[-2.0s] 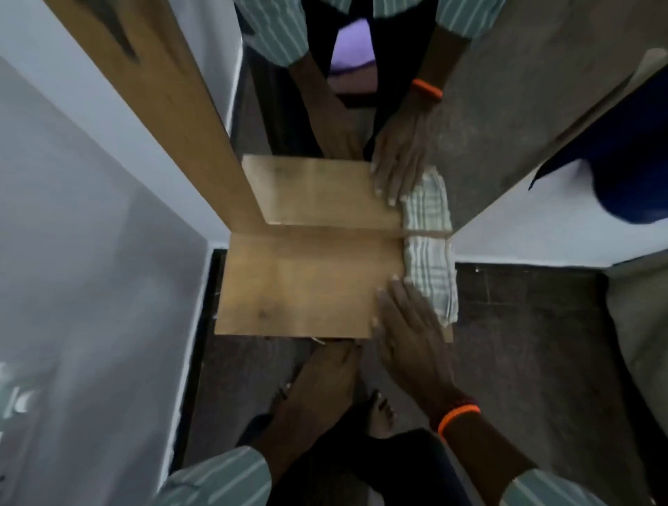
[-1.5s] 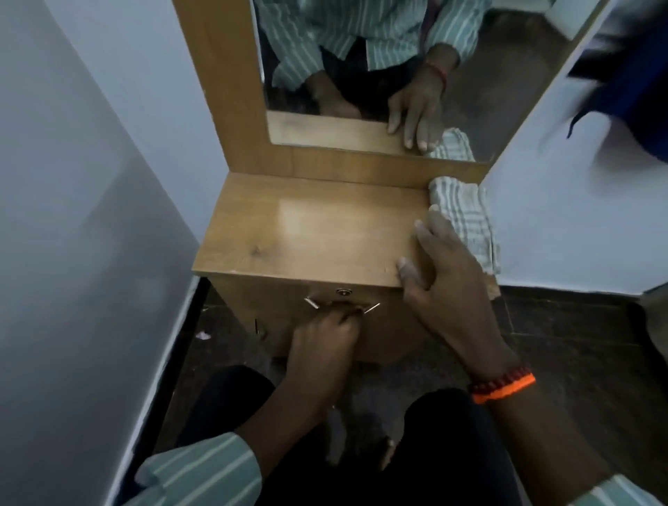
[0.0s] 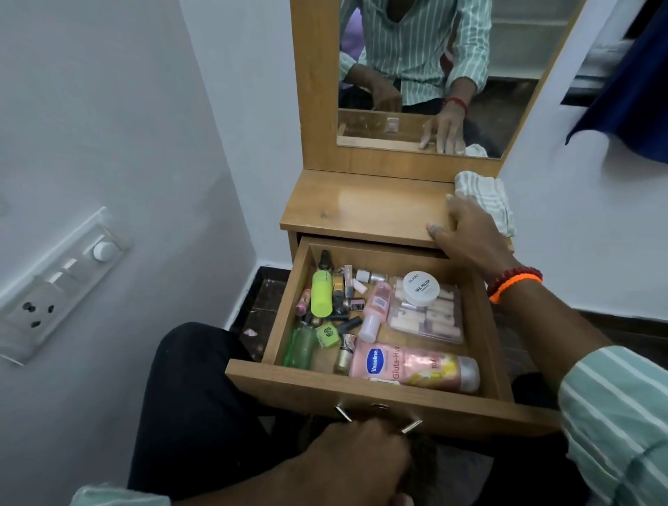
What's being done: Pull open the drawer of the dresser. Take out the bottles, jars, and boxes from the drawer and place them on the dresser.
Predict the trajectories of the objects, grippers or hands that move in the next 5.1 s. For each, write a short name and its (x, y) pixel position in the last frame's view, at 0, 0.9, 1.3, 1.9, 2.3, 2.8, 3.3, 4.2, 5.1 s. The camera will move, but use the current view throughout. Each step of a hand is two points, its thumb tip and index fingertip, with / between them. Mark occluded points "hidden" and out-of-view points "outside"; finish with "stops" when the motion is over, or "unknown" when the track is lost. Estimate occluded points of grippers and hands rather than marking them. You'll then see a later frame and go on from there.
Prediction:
green glass bottle with black cap: (301, 344) (322, 338) (332, 335) (309, 152) (309, 150) (308, 148) (307, 142) stops
neon yellow-green bottle: (322, 292) (320, 282) (333, 272) (346, 144) (330, 152) (329, 154) (330, 148) stops
slim red-pink tube: (304, 302) (304, 302) (304, 302) (304, 302) (304, 302) (304, 302) (308, 289) (316, 265) (309, 165)
yellow nail polish with black cap: (338, 287) (338, 287) (338, 287) (338, 287) (338, 287) (338, 287) (341, 282) (347, 271) (327, 172)
left hand: (400, 466)/(405, 428) (322, 314)/(319, 306) (329, 319)/(321, 312) (305, 157)/(300, 151) (303, 158)/(301, 155) (301, 160)/(296, 153) (323, 273)/(320, 272) (312, 262)/(310, 252) (306, 154)/(310, 132)
right hand: (432, 226)/(448, 203) (329, 305)/(318, 283) (331, 273)/(336, 264) (345, 123)/(354, 107) (327, 132)/(337, 123) (328, 142)/(338, 124) (349, 249)/(350, 252) (353, 256)/(356, 259) (332, 147)/(331, 147)

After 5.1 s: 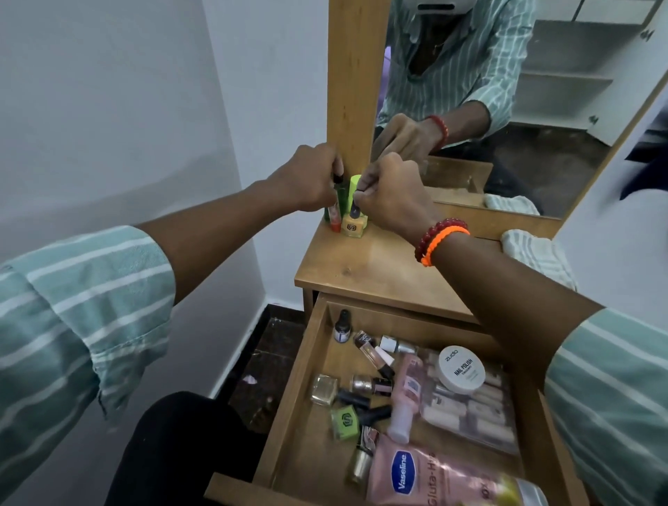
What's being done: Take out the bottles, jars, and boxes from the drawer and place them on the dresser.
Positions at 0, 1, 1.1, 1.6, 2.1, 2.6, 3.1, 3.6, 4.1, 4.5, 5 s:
square beige nail polish: (326, 390) hidden hidden hidden (342, 337) (330, 222) stops
mauve glitter nail polish: (367, 385) hidden hidden hidden (390, 314) (354, 226) stops
clear lilac nail polish with black cap: (342, 327) (342, 327) (342, 327) (342, 327) (342, 327) (342, 327) (342, 327) (342, 327) (343, 316) (344, 306) (346, 293)
slim peach nail polish with black cap: (373, 354) (373, 354) (373, 354) (373, 354) (373, 354) (373, 354) (373, 354) (373, 354) (373, 349) (372, 349) (380, 315)
left hand: (332, 201)/(338, 177) (352, 393)/(368, 391) (356, 408)/(372, 396) (376, 392)/(376, 382) (347, 305)/(347, 306) (332, 192)/(327, 190) (335, 198)/(327, 194) (342, 219)/(337, 223) (346, 314)/(345, 311) (353, 312)/(352, 319) (350, 266)/(350, 261)
right hand: (363, 195)/(361, 195) (390, 334)/(375, 338) (393, 365)/(376, 363) (373, 391)/(376, 371) (385, 304)/(384, 282) (352, 219)/(359, 210) (352, 229)/(359, 206) (373, 277)/(376, 275) (397, 360)/(398, 342) (393, 359)/(393, 343) (381, 316)/(385, 297)

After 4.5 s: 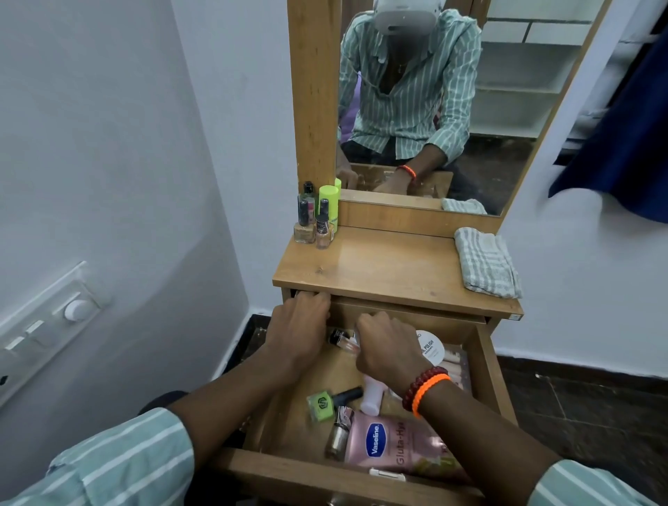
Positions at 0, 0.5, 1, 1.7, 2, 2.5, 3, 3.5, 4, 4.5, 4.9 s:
clear lilac nail polish with black cap: (317, 299) (316, 287) (301, 236) (301, 240) (301, 237) (301, 237) (301, 237) hidden hidden hidden hidden
slim peach nail polish with black cap: (345, 340) (348, 305) (318, 237) (318, 241) (319, 237) (319, 237) (319, 237) hidden hidden hidden hidden
dark nail polish with white cap: hidden (344, 338) (344, 338) (344, 338) (344, 338) (339, 329) (333, 319) (299, 240) stops
small clear bottle with white label: (365, 334) (365, 334) (365, 334) (365, 334) (365, 334) (358, 328) (351, 322) (321, 251) (316, 244) (323, 241) (323, 241)
left hand: (326, 306)/(324, 312) (318, 263)/(318, 259) (304, 211)/(300, 205) (306, 217)/(297, 209) (338, 299)/(340, 300) (353, 339)/(353, 335) (332, 322)/(336, 318) (308, 240)/(295, 236) (307, 235)/(294, 233) (303, 241)/(289, 235) (334, 370)/(347, 370)
right hand: (364, 346)/(363, 332) (347, 306)/(350, 289) (324, 222)/(322, 220) (322, 231)/(323, 223) (353, 297)/(352, 299) (372, 327)/(368, 326) (355, 329)/(348, 319) (322, 245)/(319, 230) (318, 241)/(322, 228) (328, 253)/(339, 228) (341, 438)/(331, 434)

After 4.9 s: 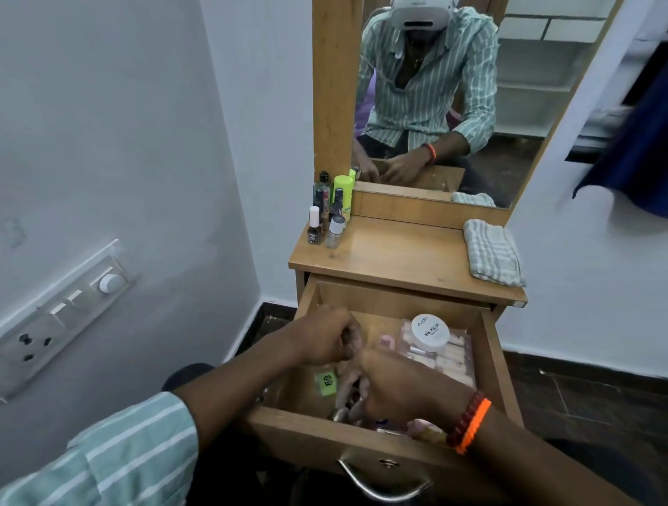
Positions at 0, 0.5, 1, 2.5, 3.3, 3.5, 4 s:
lime green nail polish with black cap: (328, 382) (324, 382) (330, 325) (314, 238) stops
metallic silver-gold bottle: (345, 408) (343, 409) (352, 336) (333, 238) stops
pink bottle with white cap: (387, 342) (387, 342) (387, 342) (387, 342) (387, 367) (388, 358) (401, 208)
left hand: (345, 350)/(356, 350) (348, 358)/(359, 363) (343, 298)/(341, 294) (316, 215)/(300, 208) (390, 373)/(379, 368) (395, 348)/(371, 353) (395, 199)/(393, 185)
right hand: (350, 410)/(341, 406) (345, 407)/(321, 406) (349, 341)/(335, 320) (342, 245)/(353, 237) (386, 350)/(366, 341) (386, 348)/(370, 342) (379, 240)/(380, 241)

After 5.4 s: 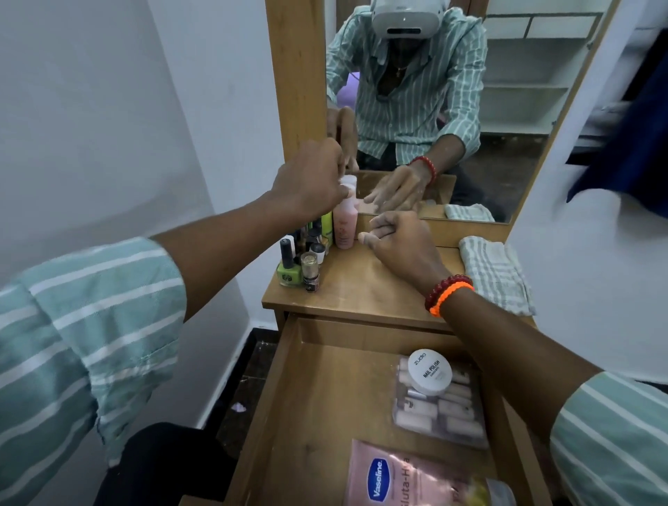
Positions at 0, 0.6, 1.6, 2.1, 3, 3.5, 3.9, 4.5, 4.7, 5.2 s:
pink Vaseline tube: (423, 484) (423, 484) (411, 327) (391, 196) (379, 200) stops
round white jar: (429, 371) (429, 371) (429, 371) (429, 371) (429, 371) (429, 371) (429, 371) (415, 386) stops
flat clear plastic box: (438, 405) (438, 405) (438, 405) (438, 405) (438, 405) (438, 405) (432, 424) (414, 435) stops
left hand: (350, 189)/(340, 179) (369, 480)/(350, 440) (400, 256)/(400, 261) (399, 124)/(398, 135) (379, 149)/(378, 145) (408, 384)/(394, 389) (406, 407)/(388, 394) (379, 414)/(371, 399) (374, 406)/(369, 401) (375, 408)/(365, 414)
right hand: (363, 235)/(372, 233) (451, 484)/(437, 446) (420, 358)/(421, 343) (390, 218)/(394, 205) (385, 223)/(400, 213) (458, 370)/(463, 376) (445, 423)/(444, 415) (423, 377)/(443, 385) (418, 385)/(446, 387) (417, 387)/(456, 386)

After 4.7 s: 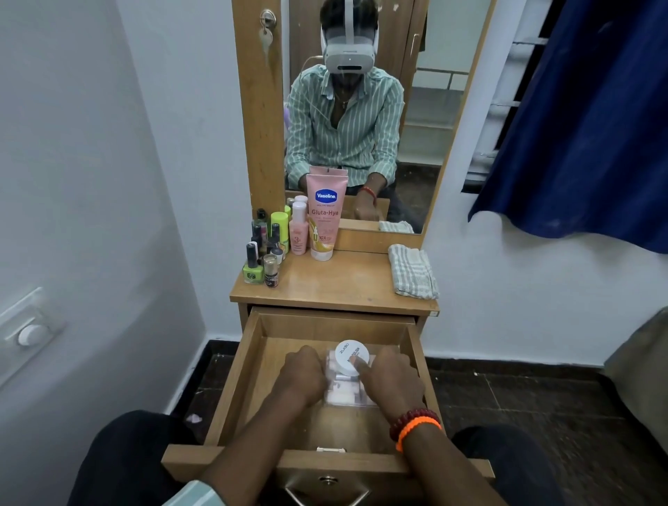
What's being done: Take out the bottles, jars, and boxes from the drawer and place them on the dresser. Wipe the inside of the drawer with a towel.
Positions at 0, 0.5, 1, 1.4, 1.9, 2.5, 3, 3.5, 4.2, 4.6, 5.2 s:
striped folded towel: (412, 271) (412, 271) (412, 271) (412, 271) (412, 271) (418, 264) (447, 334) (438, 401) (426, 387) (405, 327) (366, 319)
round white jar: (352, 357) (351, 350) (341, 261) (334, 263) stops
flat clear plastic box: (350, 384) (349, 373) (344, 282) stops
left hand: (323, 374)/(319, 370) (323, 370)/(315, 375) (315, 281)/(310, 280) (309, 279)/(306, 271) (319, 276)/(315, 271) (403, 287)/(410, 282) (440, 368)/(447, 366) (453, 461)/(440, 450) (422, 425)/(405, 438) (412, 421)/(397, 440) (379, 385)/(370, 407)
right hand: (356, 354)/(378, 356) (353, 349)/(381, 348) (338, 260)/(373, 264) (333, 260)/(363, 259) (348, 250)/(371, 258) (421, 274)/(433, 272) (449, 343)/(461, 353) (445, 427)/(453, 417) (416, 400)/(433, 406) (399, 345)/(407, 327) (362, 333)/(361, 323)

